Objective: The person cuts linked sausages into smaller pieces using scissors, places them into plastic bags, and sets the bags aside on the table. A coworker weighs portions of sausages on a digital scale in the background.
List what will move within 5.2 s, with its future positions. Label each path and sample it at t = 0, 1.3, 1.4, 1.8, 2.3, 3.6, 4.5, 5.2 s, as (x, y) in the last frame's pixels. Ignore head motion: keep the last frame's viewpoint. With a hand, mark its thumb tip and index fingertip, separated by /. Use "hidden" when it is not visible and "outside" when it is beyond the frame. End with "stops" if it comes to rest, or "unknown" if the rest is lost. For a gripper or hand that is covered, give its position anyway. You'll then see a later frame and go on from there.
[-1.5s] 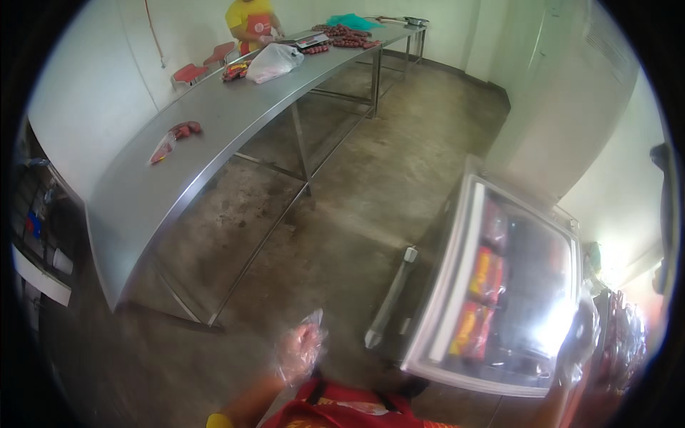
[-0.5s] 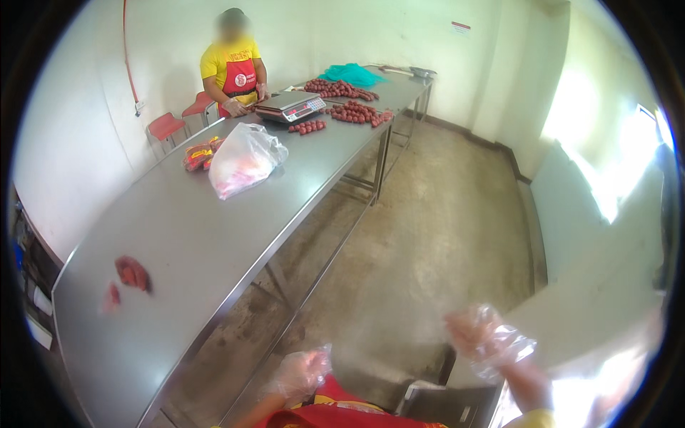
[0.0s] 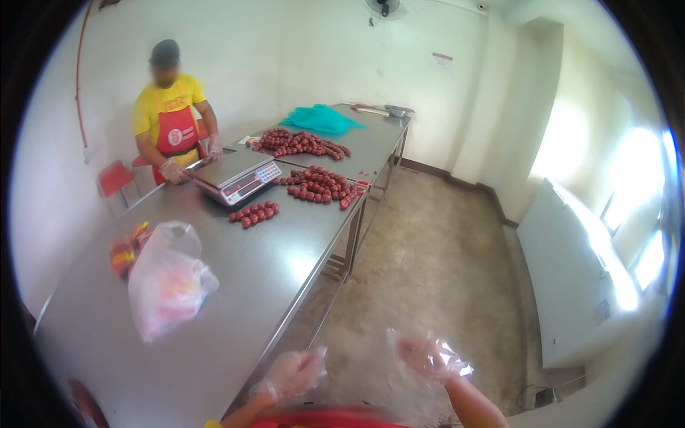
red-handled scissors: (362, 186) (356, 160) (361, 162) (363, 147) (355, 146) (338, 145) (357, 164) (353, 179)
long chain of linked sausages: (317, 185) (317, 185) (317, 185) (317, 182) (315, 187) (310, 182) (317, 168) (309, 177)
left hand: (320, 359)/(321, 369) (321, 199)/(316, 197) (329, 195)/(322, 198) (322, 183)/(314, 193) (304, 186)/(295, 192) (335, 201)/(327, 205) (349, 184)/(340, 190) (337, 175)/(334, 176)
right hand: (399, 350)/(395, 343) (366, 189)/(367, 189) (373, 191)/(376, 191) (367, 181)/(365, 183) (351, 180)/(351, 178) (329, 161)/(327, 160) (350, 178)/(356, 195) (351, 191)/(347, 192)

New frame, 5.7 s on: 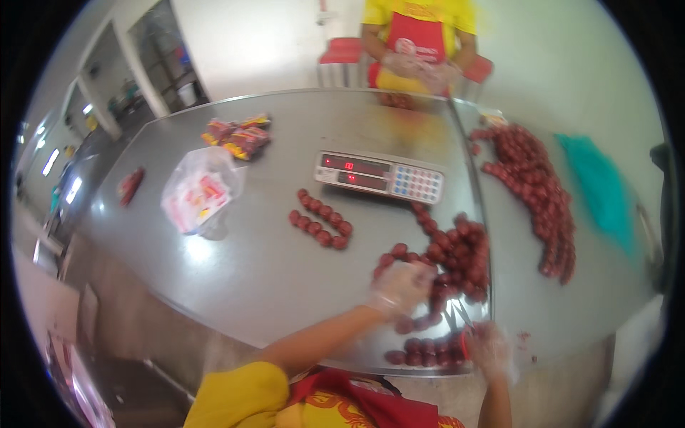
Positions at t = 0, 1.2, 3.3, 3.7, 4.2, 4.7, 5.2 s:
red-handled scissors: (461, 330) (463, 314) stops
short string of sausages: (321, 220) (246, 252) (219, 263) stops
printed clear plastic pouch: hidden hidden hidden hidden hidden (222, 194) (213, 177)
long chain of linked sausages: (447, 262) (423, 270) stops
left hand: (427, 280)/(425, 277) (238, 263)/(237, 251) (235, 208)/(232, 200) (220, 195)/(221, 195) (218, 193)/(219, 190) (224, 208)/(220, 198) (205, 187)/(209, 190)
right hand: (466, 337)/(481, 329) (293, 227)/(312, 204) (272, 305)/(300, 284) (279, 310)/(306, 290) (284, 310)/(307, 291) (286, 314)/(307, 295) (274, 302)/(305, 279)

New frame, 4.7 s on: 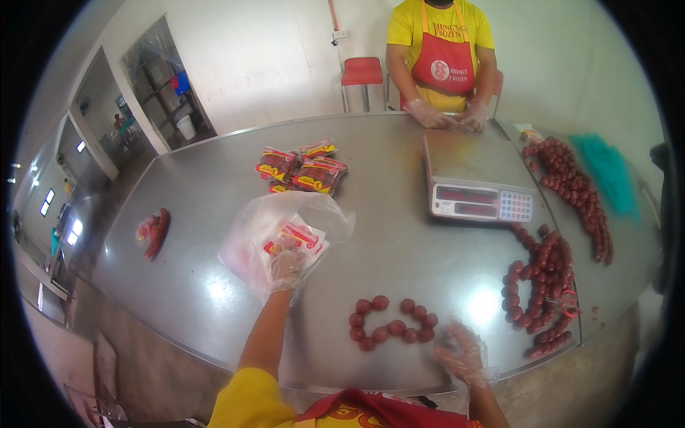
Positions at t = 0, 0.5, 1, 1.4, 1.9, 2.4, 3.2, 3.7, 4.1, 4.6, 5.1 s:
short string of sausages: (391, 324) (391, 324) (391, 324) (391, 324) (391, 324) (391, 324) (391, 324) (381, 326) (383, 332) (380, 331) (376, 312)
printed clear plastic pouch: (294, 238) (298, 219) (392, 285) (410, 297) (405, 295) (395, 294) (414, 301) (377, 284) (387, 285) (380, 298) (377, 293)
left hand: (301, 253)/(290, 242) (291, 232)/(294, 236) (336, 280)/(363, 281) (390, 309)/(376, 301) (394, 306)/(384, 310) (381, 322)/(374, 321) (376, 261)/(384, 273) (380, 313)/(361, 277) (378, 301)/(357, 265) (372, 329)/(369, 299) (382, 334)/(374, 295)
right hand: (433, 353)/(445, 328) (435, 345)/(453, 314) (415, 302)/(415, 299) (435, 294)/(447, 282) (404, 323)/(408, 313) (403, 320)/(402, 309) (430, 308)/(429, 310) (389, 301)/(390, 293) (383, 293)/(387, 293) (392, 338)/(394, 316) (384, 309)/(387, 298)

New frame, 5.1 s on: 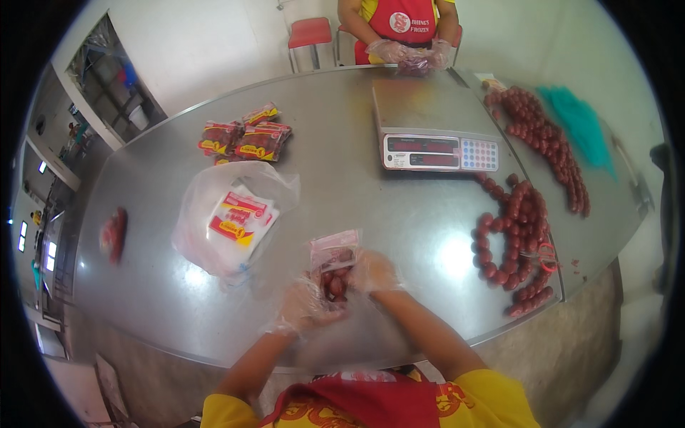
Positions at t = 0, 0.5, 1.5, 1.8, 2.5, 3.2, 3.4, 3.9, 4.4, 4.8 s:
short string of sausages: (335, 281) (341, 266) (346, 264) (345, 257) (347, 234) (349, 264) (358, 271) (355, 270) (353, 262) (341, 268)
printed clear plastic pouch: (335, 260) (341, 251) (344, 247) (343, 243) (344, 233) (348, 265) (357, 272) (352, 272) (350, 265) (340, 271)
left hand: (345, 304)/(331, 263) (347, 283)/(320, 243) (349, 263)/(307, 236) (347, 264)/(312, 234) (341, 248)/(308, 223) (327, 299)/(321, 272) (346, 305)/(340, 268) (363, 305)/(358, 260) (351, 286)/(354, 254) (325, 308)/(320, 297)
right hand: (346, 275)/(348, 263) (353, 265)/(356, 259) (359, 257)/(355, 258) (354, 261)/(355, 257) (353, 261)/(359, 249) (378, 266)/(376, 261) (379, 276)/(372, 257) (375, 280)/(367, 254) (377, 281)/(374, 275) (351, 289)/(343, 274)

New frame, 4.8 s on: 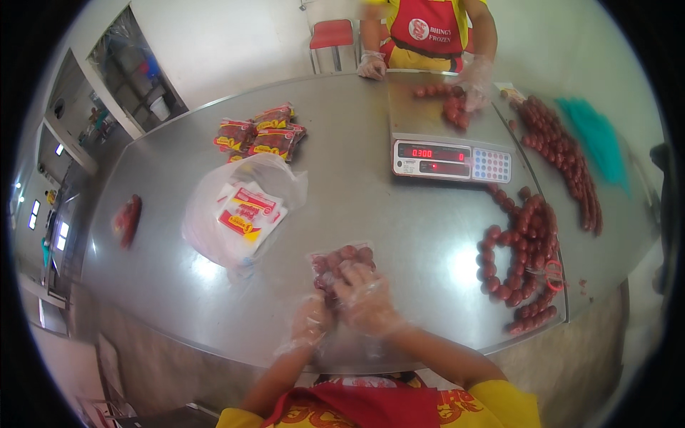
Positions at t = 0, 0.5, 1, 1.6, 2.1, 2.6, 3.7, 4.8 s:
short string of sausages: (342, 270) (339, 265) (424, 254) (442, 117) (442, 116) (290, 311) (356, 313) (378, 329)
printed clear plastic pouch: (342, 273) (339, 268) (424, 249) (442, 118) (442, 118) (293, 309) (355, 316) (377, 332)
left hand: (325, 309)/(321, 297) (318, 307)/(317, 296) (392, 216)/(387, 214) (365, 196)/(363, 185) (273, 344)/(271, 336) (280, 360)/(280, 349) (342, 332)/(359, 303) (369, 354)/(378, 347)
right hand: (351, 292)/(343, 276) (359, 281)/(351, 265) (463, 222)/(459, 222) (507, 128)/(503, 139) (468, 108)/(449, 117) (300, 289)/(309, 294) (391, 323)/(373, 327) (408, 334)/(393, 344)

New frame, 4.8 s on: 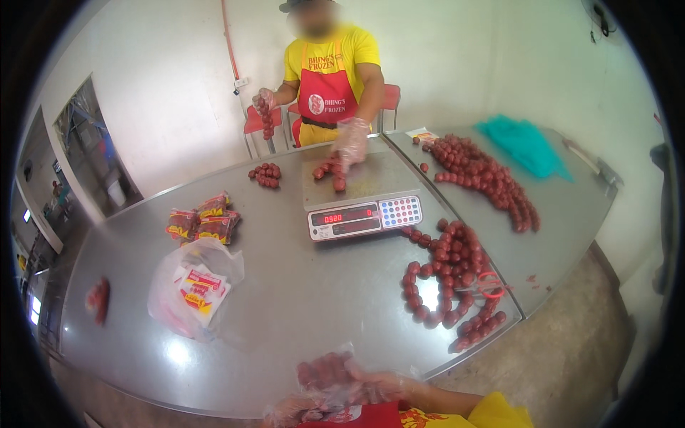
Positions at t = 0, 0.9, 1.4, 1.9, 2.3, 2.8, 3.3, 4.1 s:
red-handled scissors: (485, 286) (485, 286) (485, 286) (485, 286) (485, 286) (485, 286) (485, 286) (471, 287)
short string of sausages: (325, 373) (359, 165) (356, 180) (356, 180) (356, 180) (359, 198) (285, 355) (294, 365)
printed clear plastic pouch: (326, 377) (360, 168) (356, 181) (356, 181) (356, 181) (359, 199) (284, 355) (295, 366)
left hand: (322, 396)/(333, 390) (297, 337)/(276, 321) stops
right hand: (349, 371)/(341, 383) (366, 161)/(366, 153) (414, 146)/(424, 155) (394, 170)/(399, 176) (387, 179)/(390, 196) (347, 197)/(346, 196) (318, 345)/(313, 342) (480, 295)/(477, 290)

